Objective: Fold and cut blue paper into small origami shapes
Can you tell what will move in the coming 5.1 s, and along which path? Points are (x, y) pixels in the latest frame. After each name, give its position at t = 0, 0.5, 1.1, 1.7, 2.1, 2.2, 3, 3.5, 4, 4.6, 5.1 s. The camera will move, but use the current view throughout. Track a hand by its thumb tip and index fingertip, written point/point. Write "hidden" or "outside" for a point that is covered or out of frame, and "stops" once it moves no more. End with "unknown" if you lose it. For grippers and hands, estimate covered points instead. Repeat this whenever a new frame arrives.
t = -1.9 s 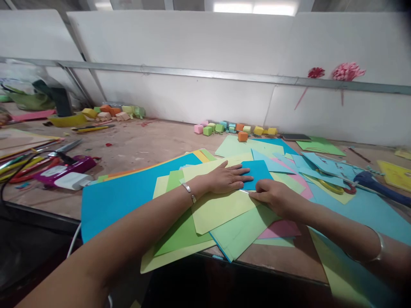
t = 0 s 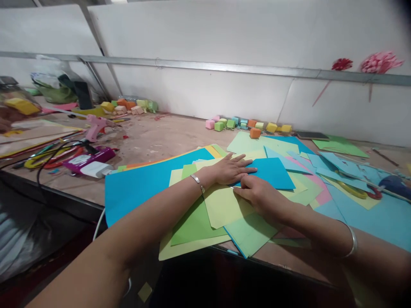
blue origami paper: (266, 174) (268, 174) (264, 176) (271, 191) (283, 160) (283, 154) (282, 156) (261, 179) (257, 174) (260, 170) (260, 169)
slim metal craft knife: (237, 189) (233, 195) (303, 168) (345, 190) stops
narrow blue paper strip: hidden hidden hidden hidden (249, 178) (250, 177) (245, 166) hidden hidden (221, 164) (221, 164)
left hand: (248, 177)/(256, 170) (248, 176)/(256, 170) (248, 178)/(257, 158) (252, 175)/(265, 160) (247, 146)/(248, 146) (247, 145)/(250, 145) (245, 139)/(242, 149) (262, 168)/(257, 162) (248, 169)/(250, 171) (249, 178)/(250, 178) (253, 177)/(247, 163)
right hand: (239, 189)/(240, 195) (235, 196)/(238, 202) (302, 172)/(301, 174) (284, 178)/(277, 169) (312, 162)/(306, 159) (315, 159)/(309, 157) (315, 160)/(303, 159) (285, 182)/(273, 182) (278, 181)/(271, 184) (281, 183)/(280, 188) (281, 183)/(281, 183)

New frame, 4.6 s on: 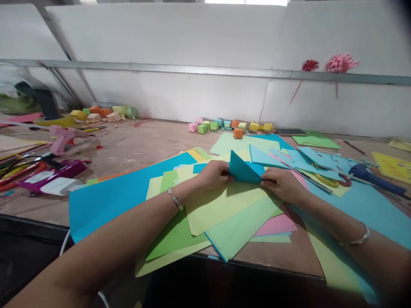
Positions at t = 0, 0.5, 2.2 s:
left hand: (231, 179)/(232, 179) (236, 177)/(229, 164) (240, 181)/(234, 189)
right hand: (261, 181)/(261, 186) (263, 181)/(263, 180) (269, 191)/(266, 198)

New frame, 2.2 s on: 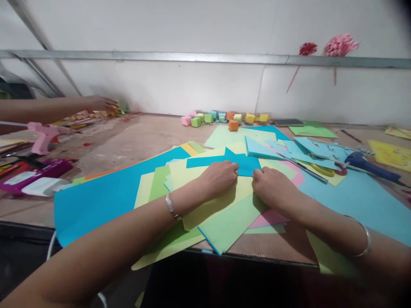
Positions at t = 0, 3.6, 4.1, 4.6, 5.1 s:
slim metal craft knife: (309, 171) (270, 179) (263, 179) (253, 180) (248, 181)
left hand: (235, 174)/(229, 182) (247, 182)/(255, 173) unknown
right hand: (265, 183)/(262, 190) (279, 178)/(269, 183) (279, 184)/(268, 186) (272, 188)/(260, 186) (252, 186)/(239, 185)

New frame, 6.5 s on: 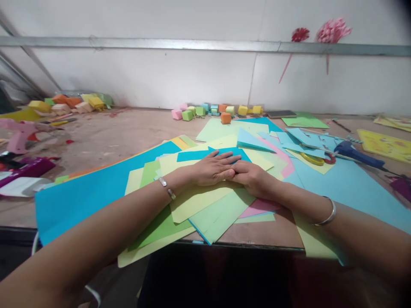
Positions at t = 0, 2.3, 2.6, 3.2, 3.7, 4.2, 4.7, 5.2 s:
blue origami paper: (229, 155) (231, 160) (230, 161) (210, 131) (193, 128) (211, 145) (231, 182) (238, 157)
small blue paper rectangle: hidden hidden hidden (223, 163) (224, 160) (288, 134) stops
left hand: (237, 173)/(244, 162) (231, 179)/(240, 162) (229, 171)/(240, 159) (203, 129)/(204, 129) (187, 119)/(186, 123) (211, 135)/(209, 137) (233, 165)/(238, 160) (227, 160)/(230, 155)

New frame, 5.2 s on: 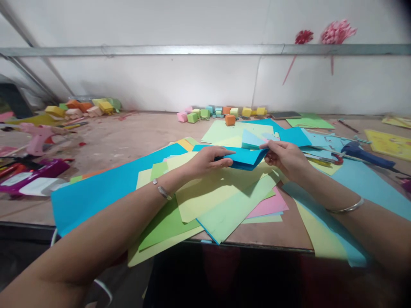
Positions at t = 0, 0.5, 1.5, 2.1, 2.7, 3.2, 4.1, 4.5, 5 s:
blue origami paper: (244, 157) (240, 156) (230, 161) (226, 159) (228, 159) (227, 159) (228, 166) stops
slim metal craft knife: (315, 157) (315, 157) (315, 157) (284, 158) (264, 158) (266, 160) (262, 163) (261, 165) (257, 170)
left hand: (233, 160)/(235, 156) (231, 148)/(215, 159) (214, 152)/(218, 150) (210, 151)/(215, 148) (210, 149)/(217, 143) (210, 149)/(218, 142) (234, 175)/(242, 160) (232, 173)/(244, 164) (236, 176)/(246, 168)
right hand: (264, 139)/(262, 148) (256, 158)/(256, 143) (267, 149)/(265, 153) unknown

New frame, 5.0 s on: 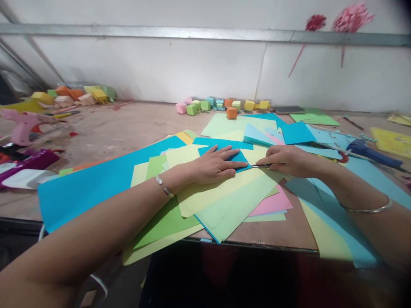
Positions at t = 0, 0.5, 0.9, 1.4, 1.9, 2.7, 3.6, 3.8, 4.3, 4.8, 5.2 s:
blue origami paper: (231, 159) (231, 159) (231, 160) (231, 160) (230, 163) hidden (226, 160) (226, 155) (223, 144) (222, 143) (210, 149)
slim metal craft knife: (262, 166) (260, 169) (260, 171) (252, 174) (244, 175) (229, 177) (203, 191) (276, 124) (279, 139) (294, 126) (298, 126)
folded light blue paper: (258, 135) (258, 135) (258, 135) (258, 135) (258, 135) (258, 135) (258, 135) (258, 135) (261, 135) (260, 115) (241, 129)
right hand: (270, 164)/(255, 165) (274, 167)/(258, 172) (274, 169)/(256, 172) (264, 172)/(248, 177) (256, 175)/(241, 179) (242, 180)/(230, 181) (233, 183)/(215, 186) (279, 130)/(266, 120) (273, 144)/(274, 135) (283, 129)/(280, 134) (269, 136)/(276, 142)

